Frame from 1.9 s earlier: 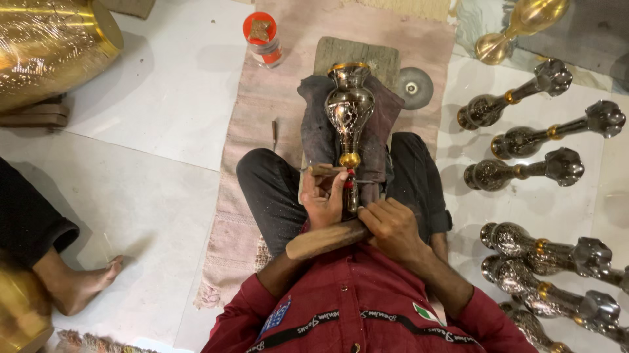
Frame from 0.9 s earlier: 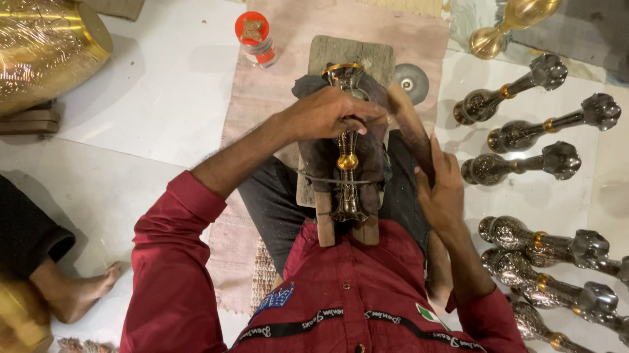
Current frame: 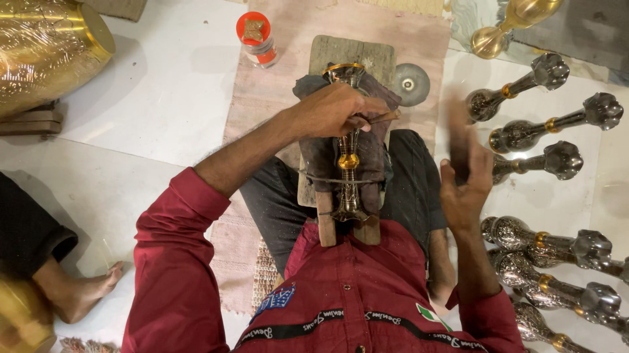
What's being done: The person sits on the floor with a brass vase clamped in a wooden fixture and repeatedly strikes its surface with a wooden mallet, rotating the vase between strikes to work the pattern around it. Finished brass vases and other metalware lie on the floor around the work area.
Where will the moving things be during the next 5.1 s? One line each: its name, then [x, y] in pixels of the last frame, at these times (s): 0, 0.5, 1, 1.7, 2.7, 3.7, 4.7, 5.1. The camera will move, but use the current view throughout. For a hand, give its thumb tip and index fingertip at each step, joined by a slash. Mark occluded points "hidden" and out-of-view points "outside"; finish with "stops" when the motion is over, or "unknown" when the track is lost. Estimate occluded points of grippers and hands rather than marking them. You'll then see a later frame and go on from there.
wooden mallet stick: [459, 137] [465, 139] [465, 138] [411, 134] [434, 109] [415, 117] [429, 79] [414, 84]
small engraving chisel: [378, 118] [378, 116] [376, 115] [378, 109] [378, 106] [372, 95] stops
left hand: [365, 129]/[380, 112] [366, 128]/[376, 115] [366, 129]/[374, 113] [367, 120]/[389, 99] [371, 121]/[387, 95] [364, 109]/[380, 75] [365, 109]/[376, 77] [362, 109]/[374, 77]
right hand: [446, 164]/[471, 130] [448, 165]/[474, 134] [445, 164]/[478, 139] [416, 163]/[428, 128] [441, 145]/[457, 104] [432, 152]/[435, 114] [449, 112]/[455, 70] [454, 118]/[438, 78]

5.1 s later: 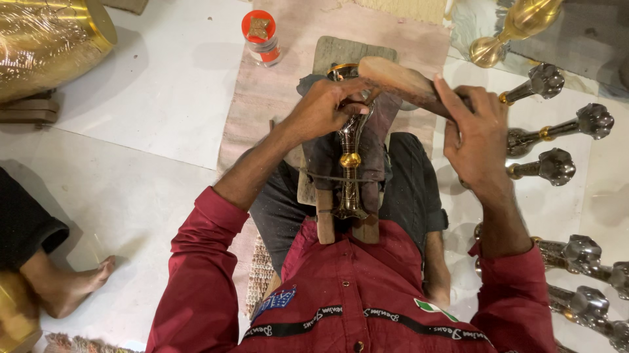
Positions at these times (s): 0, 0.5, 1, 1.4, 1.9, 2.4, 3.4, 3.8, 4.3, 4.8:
wooden mallet stick: [415, 88] [413, 91] [414, 102] [452, 52] [450, 49] [456, 45] [440, 40] [420, 64] [419, 85] [421, 37]
small engraving chisel: [370, 97] [367, 97] [360, 91] [362, 90] [365, 86] [365, 86] [364, 83] [366, 82] [357, 82] [362, 78]
left hand: [362, 112]/[375, 80] [361, 112]/[373, 83] [356, 105]/[361, 73] [358, 105]/[366, 74] [360, 104]/[368, 71] [365, 103]/[370, 69] [366, 101]/[367, 66] [364, 99]/[369, 66] [359, 95]/[360, 65] [360, 93]/[363, 64]
right hand: [452, 123]/[438, 83] [453, 130]/[439, 88] [453, 129]/[430, 95] [454, 98]/[471, 47] [450, 85]/[467, 31] [450, 82]/[468, 33] [456, 86]/[464, 28] [467, 98]/[445, 55] [460, 107]/[432, 76] [462, 67]/[440, 29]

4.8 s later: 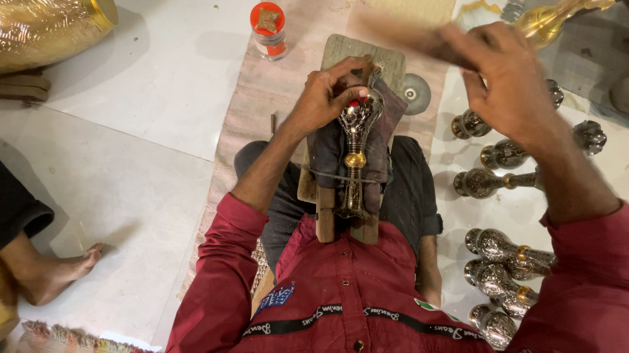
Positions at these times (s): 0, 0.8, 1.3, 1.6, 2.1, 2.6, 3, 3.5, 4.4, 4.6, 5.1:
wooden mallet stick: [429, 42] [422, 45] [421, 53] [411, 75] [405, 28] [389, 27] [393, 33] [395, 38] [430, 86] [434, 84] [468, 40]
small engraving chisel: [366, 79] [365, 76] [354, 81] [344, 79] [344, 80] [344, 79] [347, 79] [346, 78] [372, 75] stops
left hand: [363, 94]/[368, 65] [367, 93]/[369, 63] [360, 92]/[357, 64] [349, 88]/[336, 58] [353, 90]/[337, 61] [354, 92]/[339, 63] [355, 93]/[340, 65] [355, 93]/[340, 66] [369, 92]/[374, 57] stops
right hand: [466, 75]/[448, 36] [475, 68]/[442, 33] [467, 73]/[443, 43] [452, 91]/[425, 61] [453, 40]/[427, 18] [442, 30]/[401, 9] [434, 32]/[400, 16] [442, 34]/[404, 15] [453, 115]/[444, 76] [470, 103]/[452, 74] [474, 76]/[477, 25]

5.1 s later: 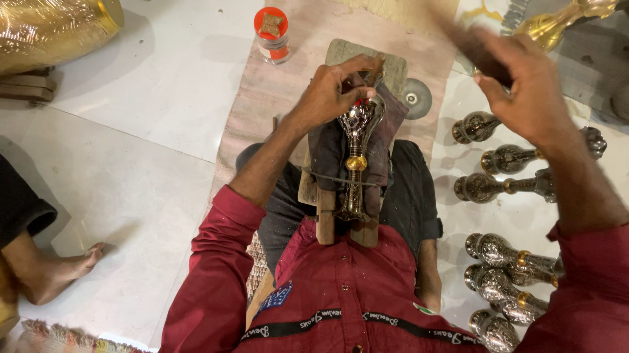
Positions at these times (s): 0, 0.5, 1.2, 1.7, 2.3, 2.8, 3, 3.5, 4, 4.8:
wooden mallet stick: [469, 46] [439, 63] [425, 91] [432, 50] [431, 67] [457, 20] [412, 23] [426, 16] [412, 31] [423, 64]
small engraving chisel: [374, 76] [374, 77] [360, 78] [362, 76] [350, 78] [347, 77] [348, 77] [352, 77] [355, 76] [351, 79]
left hand: [372, 93]/[378, 63] [371, 94]/[380, 62] [362, 95]/[366, 60] [362, 93]/[368, 61] [356, 92]/[359, 61] [356, 91]/[349, 59] [356, 91]/[350, 59] [359, 92]/[357, 63] [361, 92]/[359, 64] [355, 90]/[357, 58]
right hand: [475, 82]/[478, 32] [481, 90]/[466, 51] [462, 117]/[445, 86] [480, 73]/[458, 37] [469, 98]/[453, 64] [455, 53]/[459, 3] [450, 47]/[427, 2] [465, 43]/[428, 14] [471, 55]/[435, 14] [468, 84]/[451, 59]

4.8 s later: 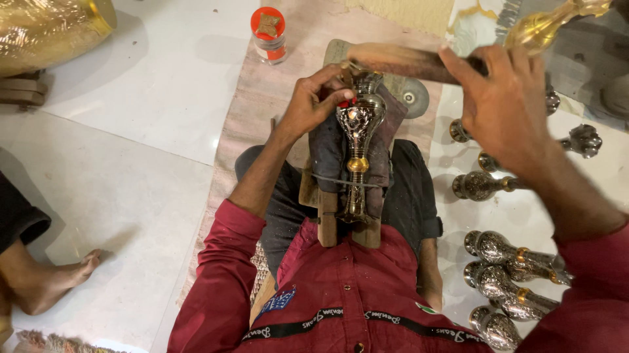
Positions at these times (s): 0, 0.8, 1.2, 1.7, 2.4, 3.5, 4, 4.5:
wooden mallet stick: [421, 64] [427, 131] [417, 141] [492, 117] [481, 127] [441, 130] [440, 133] [405, 147]
small engraving chisel: [348, 79] [389, 98] [391, 102] [395, 103] [397, 103] [398, 107] [398, 106] [386, 108]
left hand: [353, 90]/[354, 58] [377, 113]/[396, 87] [379, 116]/[405, 88] [379, 117]/[407, 92] [381, 116]/[412, 98] [380, 117]/[410, 102] [379, 116]/[409, 103] [380, 120]/[402, 103]
right hand: [465, 83]/[448, 58] [430, 169]/[443, 136] [430, 173]/[432, 138] [453, 156]/[486, 122] [456, 156]/[486, 128] [452, 168]/[464, 135] [447, 171]/[461, 140] [412, 182]/[422, 149]

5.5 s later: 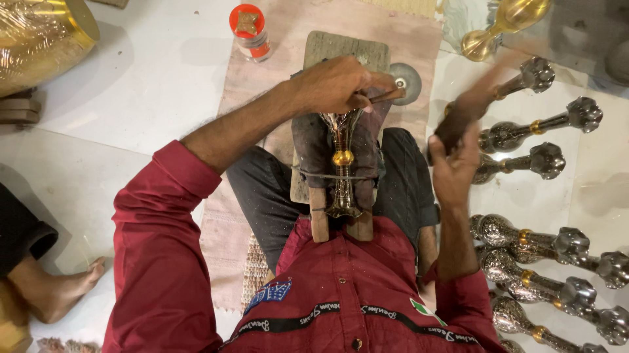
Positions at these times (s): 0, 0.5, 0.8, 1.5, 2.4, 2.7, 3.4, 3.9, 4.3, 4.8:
wooden mallet stick: [472, 103] [451, 132] [436, 119] [427, 121] [451, 65] [445, 70] [429, 65] [421, 64] [412, 76] [438, 85]
small engraving chisel: [386, 96] [387, 98] [386, 99] [387, 98] [358, 88] [360, 88] [365, 87] [372, 85] [372, 88] [376, 86]
left hand: [370, 111]/[397, 87] [370, 110]/[399, 87] [373, 111]/[400, 93] [373, 109]/[400, 93] [354, 101]/[362, 70] [353, 100]/[363, 74] [358, 99]/[369, 69] [366, 102]/[375, 74] [367, 100]/[378, 71] [369, 103]/[380, 75]
right hand: [434, 137]/[463, 105] [431, 148]/[453, 116] [436, 150]/[456, 119] [426, 160]/[444, 126] [459, 108]/[471, 59] [461, 106]/[472, 62] [436, 100]/[449, 56] [438, 103]/[444, 62] [441, 113]/[439, 73] [450, 118]/[463, 83]

